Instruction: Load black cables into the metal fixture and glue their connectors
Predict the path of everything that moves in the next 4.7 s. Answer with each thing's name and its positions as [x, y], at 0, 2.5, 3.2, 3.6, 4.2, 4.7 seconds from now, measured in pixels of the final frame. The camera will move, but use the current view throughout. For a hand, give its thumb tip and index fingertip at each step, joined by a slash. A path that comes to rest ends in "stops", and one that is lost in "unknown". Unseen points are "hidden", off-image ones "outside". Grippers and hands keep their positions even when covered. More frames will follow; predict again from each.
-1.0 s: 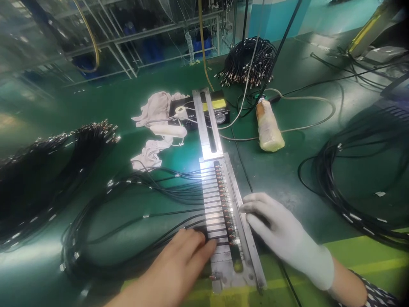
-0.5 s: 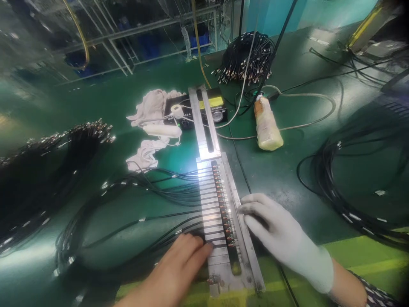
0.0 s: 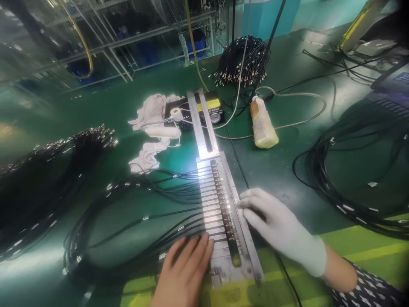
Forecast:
looped bunch of black cables: [125, 229] [128, 229] [133, 225] [136, 224] [124, 234] [129, 230]
left hand: [198, 270]/[214, 245] [188, 271]/[198, 260] [190, 265]/[209, 251] [198, 259]/[214, 249] [188, 278]/[197, 273] [201, 293]/[215, 267]
right hand: [247, 208]/[239, 211] [252, 214]/[242, 216] [252, 214]/[242, 215] [252, 213]/[242, 215] [249, 213]/[244, 217] [249, 211]/[243, 216]

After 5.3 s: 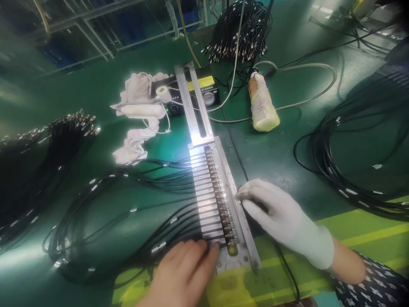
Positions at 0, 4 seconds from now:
wrapped yellowish bottle: [262, 103] [253, 95]
left hand: [207, 297]/[218, 250] [237, 125]/[231, 109]

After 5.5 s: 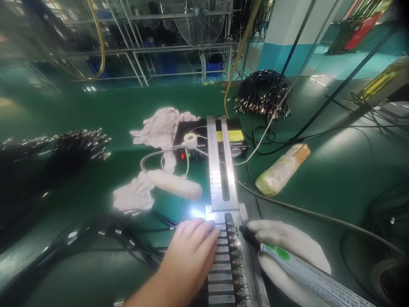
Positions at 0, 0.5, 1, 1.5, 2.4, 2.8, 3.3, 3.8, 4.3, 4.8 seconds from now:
looped bunch of black cables: [96, 241] [98, 239] [100, 237] [99, 237] [100, 238] [99, 237] [101, 237] [100, 237] [102, 237] [103, 236]
glue tube with black nozzle: [307, 277] [309, 278] [309, 276] [310, 268] [319, 281] [321, 283] [318, 279] [326, 303] [326, 295] [330, 300]
right hand: [263, 250]/[258, 243] [264, 251]/[258, 243] [265, 248]/[260, 244] [263, 243]/[258, 237] [267, 255]/[262, 250] [268, 253]/[263, 251] [266, 251]/[261, 246] [276, 274]/[269, 262] [271, 267]/[265, 258] [273, 270]/[267, 261]

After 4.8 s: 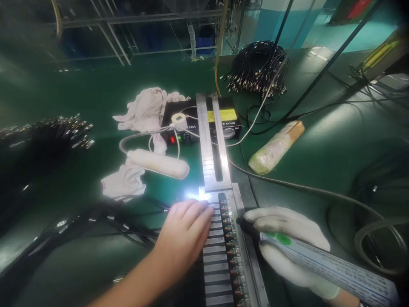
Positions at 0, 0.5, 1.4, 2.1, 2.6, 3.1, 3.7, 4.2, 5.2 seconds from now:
glue tube with black nozzle: [313, 259] [313, 259] [313, 256] [314, 273] [316, 276] [315, 270] [325, 290] [317, 283] [320, 287]
right hand: [262, 239]/[256, 232] [264, 239]/[257, 232] [260, 234]/[256, 229] [263, 249]/[256, 242] [266, 250]/[258, 243] [265, 245]/[257, 240] [273, 263]/[265, 253] [268, 258]/[260, 250] [272, 259]/[263, 254]

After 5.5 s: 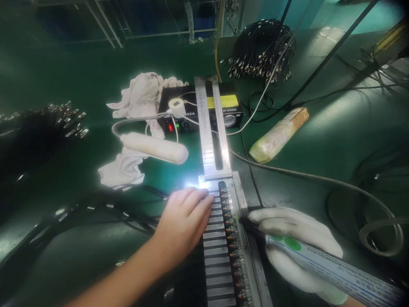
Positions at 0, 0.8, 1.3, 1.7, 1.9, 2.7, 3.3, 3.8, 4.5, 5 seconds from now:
glue tube with black nozzle: [320, 263] [326, 268] [324, 283] [323, 276] [325, 280] [328, 284] [326, 279] [331, 282] [332, 294] [336, 301]
right hand: [267, 240]/[261, 232] [271, 244]/[266, 235] [274, 251]/[265, 247] [272, 253]/[264, 242] [274, 255]/[266, 245] [276, 252]/[266, 247] [275, 249]/[266, 244] [277, 253]/[270, 246] [278, 260]/[269, 255] [281, 264]/[272, 259]

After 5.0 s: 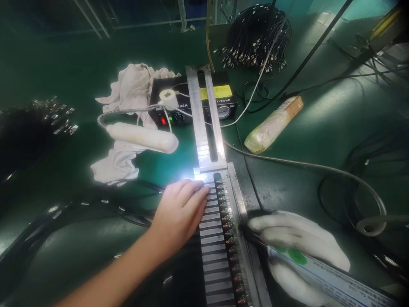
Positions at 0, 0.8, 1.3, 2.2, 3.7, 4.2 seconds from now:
glue tube with black nozzle: [322, 275] [320, 271] [320, 268] [325, 281] [326, 281] [340, 299]
right hand: [273, 246]/[264, 242] [270, 244]/[261, 241] [269, 241]/[261, 237] [274, 252]/[265, 248] [275, 250]/[265, 247] [282, 262]/[273, 256]

